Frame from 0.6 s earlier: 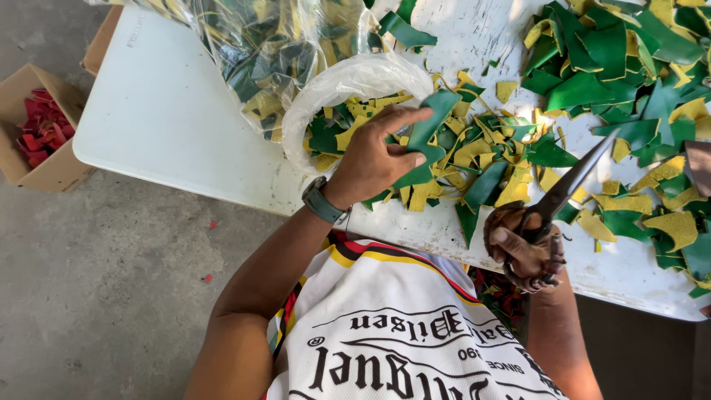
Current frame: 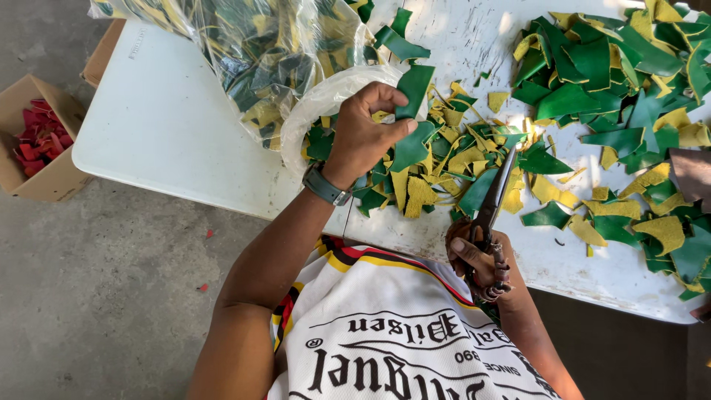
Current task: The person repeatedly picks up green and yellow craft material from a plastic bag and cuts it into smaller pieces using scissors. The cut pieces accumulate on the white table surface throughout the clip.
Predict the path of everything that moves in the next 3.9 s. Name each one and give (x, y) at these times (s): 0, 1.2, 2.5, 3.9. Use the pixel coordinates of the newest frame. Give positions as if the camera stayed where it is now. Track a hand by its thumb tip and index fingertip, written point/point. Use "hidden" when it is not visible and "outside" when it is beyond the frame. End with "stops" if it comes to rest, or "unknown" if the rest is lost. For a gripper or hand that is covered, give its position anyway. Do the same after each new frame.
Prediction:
large scissors with wrapped handles: (487, 220) (440, 212) (463, 159) (447, 183)
green craft material piece: (413, 117) (421, 71) (448, 98) (452, 94)
left hand: (412, 123)/(406, 103) (418, 82)/(399, 78) (443, 111)/(423, 118) (447, 115)/(455, 79)
right hand: (457, 239)/(456, 252) (427, 241)/(421, 238) (441, 182)/(434, 193) (428, 200)/(424, 196)

